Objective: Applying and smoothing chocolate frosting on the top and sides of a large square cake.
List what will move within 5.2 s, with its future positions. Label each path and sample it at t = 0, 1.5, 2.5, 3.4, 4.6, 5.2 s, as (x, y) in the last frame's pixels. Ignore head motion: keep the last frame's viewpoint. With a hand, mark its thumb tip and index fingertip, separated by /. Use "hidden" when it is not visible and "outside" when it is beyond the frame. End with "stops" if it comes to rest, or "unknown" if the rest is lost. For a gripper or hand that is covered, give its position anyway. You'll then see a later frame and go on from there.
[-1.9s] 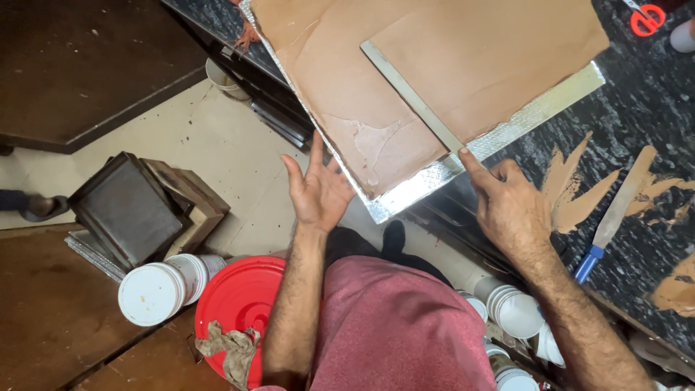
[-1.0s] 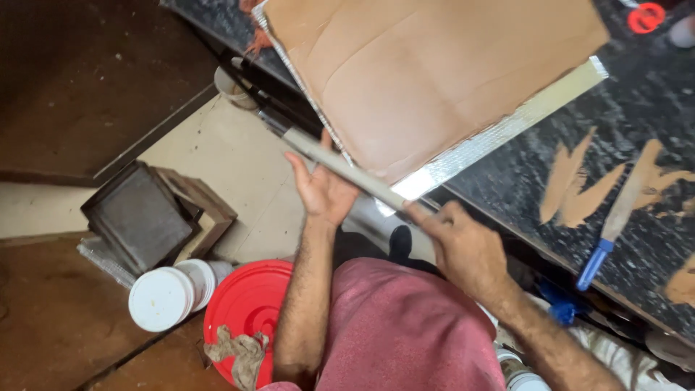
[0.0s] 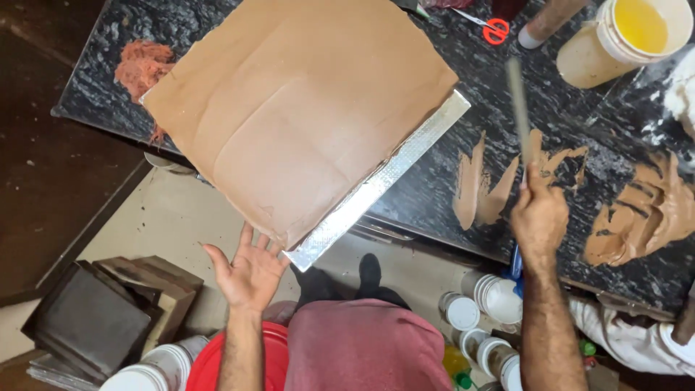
chocolate-frosted square cake on silver board: (304, 109) (308, 125) (306, 108) (305, 113) (299, 121) (297, 123)
long black-handled icing knife: (523, 133) (356, 213) (466, 204) (536, 130) (419, 86) (375, 107)
left hand: (202, 245)/(258, 208) (215, 255)/(264, 213) (252, 239)/(291, 225) (158, 237)/(217, 213) (172, 252)/(239, 222) (170, 254)/(240, 221)
right hand: (516, 186)/(524, 165) (409, 262)/(394, 237) (464, 260)/(470, 236) (500, 205)/(514, 173) (452, 162)/(452, 134) (420, 180)/(415, 152)

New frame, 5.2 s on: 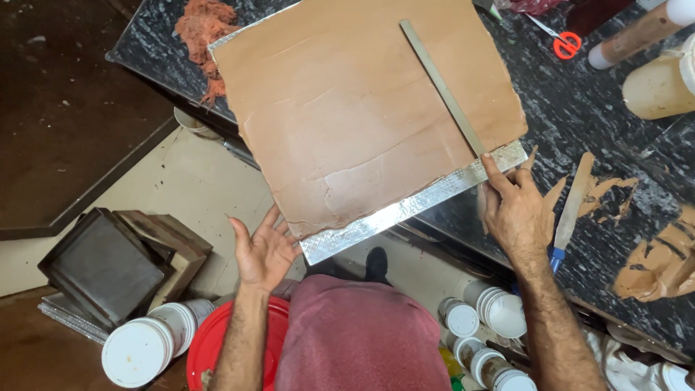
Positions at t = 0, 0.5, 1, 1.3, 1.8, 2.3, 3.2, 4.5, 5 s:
chocolate-frosted square cake on silver board: (367, 109) (368, 107) (369, 109) (370, 108) (369, 111) (368, 112) (372, 119) (377, 124) (370, 120)
long black-handled icing knife: (452, 106) (415, 118) (377, 133) (351, 146) (311, 181) (468, 164) (521, 136) (342, 265) (540, 151)
left hand: (227, 219)/(290, 197) (227, 219)/(289, 196) (227, 221)/(289, 196) (228, 221)/(290, 196) (228, 221)/(291, 196) (238, 237)/(302, 210) (261, 249)/(314, 218) (258, 253)/(319, 220) (263, 257)/(319, 221)
right hand: (484, 187)/(485, 158) (458, 199)/(453, 168) (428, 210)/(419, 180) (410, 219)/(397, 189) (383, 242)/(362, 214) (478, 262)/(473, 247) (544, 209)/(544, 182) (425, 296)/(401, 272) (551, 221)/(557, 198)

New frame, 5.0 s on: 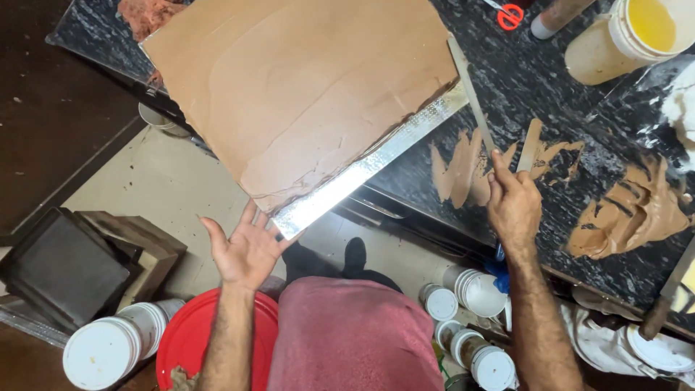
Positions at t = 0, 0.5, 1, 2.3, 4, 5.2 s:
chocolate-frosted square cake on silver board: (304, 81) (309, 96) (322, 112) (316, 55) (307, 31) (283, 46)
long black-handled icing knife: (476, 109) (394, 148) (324, 210) (479, 174) (505, 207) (423, 115)
left hand: (197, 219)/(265, 190) (200, 220)/(264, 187) (218, 225)/(279, 191) (281, 139)/(321, 133) (189, 162)/(243, 148) (165, 164)/(238, 154)
right hand: (492, 177)/(495, 154) (436, 215)/(426, 188) (384, 258)/(364, 235) (464, 232)/(478, 211) (487, 219)/(516, 196) (435, 186)/(437, 160)

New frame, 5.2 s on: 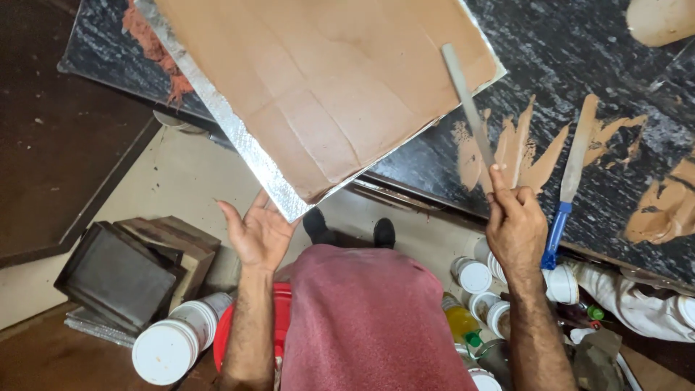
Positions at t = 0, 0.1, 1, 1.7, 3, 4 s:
chocolate-frosted square cake on silver board: (326, 71) (322, 77) (312, 54) (303, 61) (349, 75) (355, 50)
long black-handled icing knife: (476, 119) (451, 128) (499, 165) (372, 75) (383, 188) (566, 171)
blue-handled palette knife: (569, 182) (569, 182) (569, 182) (569, 182) (569, 182) (600, 163)
left hand: (215, 203)/(279, 176) (216, 205)/(280, 176) (227, 211)/(291, 183) (175, 157)/(227, 120) (148, 159)/(197, 114) (483, 276)/(482, 276)
right hand: (491, 196)/(494, 169) (478, 203)/(476, 176) (485, 231)/(491, 201) (430, 181)/(416, 143) (467, 241)/(425, 210) (571, 226)/(598, 197)

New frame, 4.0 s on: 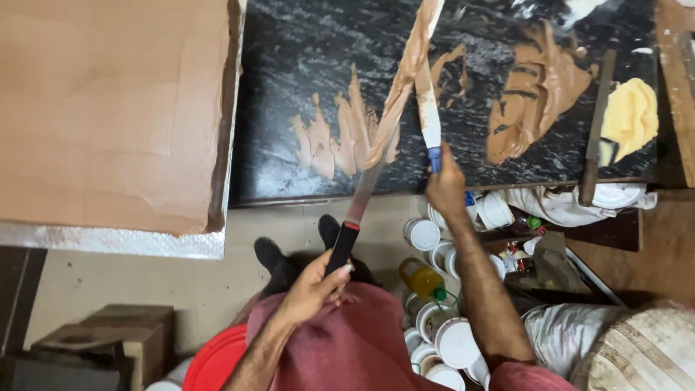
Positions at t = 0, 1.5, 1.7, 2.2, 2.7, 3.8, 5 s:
chocolate-frosted square cake on silver board: (109, 119) (109, 119) (109, 119) (109, 119) (109, 119) (109, 119) outside
long black-handled icing knife: (382, 141) (380, 152) (385, 156) (311, 206) (323, 174) (393, 147) outside
blue-handled palette knife: (428, 114) (451, 157) (364, 187) (431, 168) (502, 175) (449, 137) (446, 138)
left hand: (346, 271)/(349, 269) (345, 223)/(346, 230) (343, 222)/(342, 231) (265, 281)/(268, 290) (285, 291)/(294, 293) (355, 272)/(357, 274) outside
right hand: (435, 178)/(443, 143) (443, 215)/(451, 196) (394, 239)/(394, 215) (451, 216)/(455, 196) (500, 209)/(498, 201) (437, 194)/(444, 170) outside

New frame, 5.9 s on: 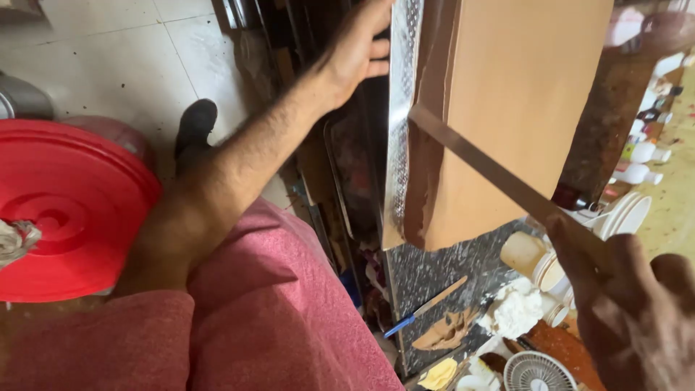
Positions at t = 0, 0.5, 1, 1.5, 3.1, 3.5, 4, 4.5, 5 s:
chocolate-frosted square cake on silver board: (500, 109) (509, 133) (519, 160) (522, 140) hidden (529, 197) stops
long black-handled icing knife: (505, 182) (467, 305) (416, 291) (538, 326) (464, 308) (412, 284) (419, 278) (426, 272) (410, 305)
right hand: (588, 276)/(564, 226) (528, 380)/(510, 345) (374, 318)/(397, 304) (492, 347)/(516, 335) (437, 313)/(455, 301) (385, 321)/(400, 306) (410, 361)/(430, 356) (390, 305)/(412, 288) (395, 329)/(402, 309)

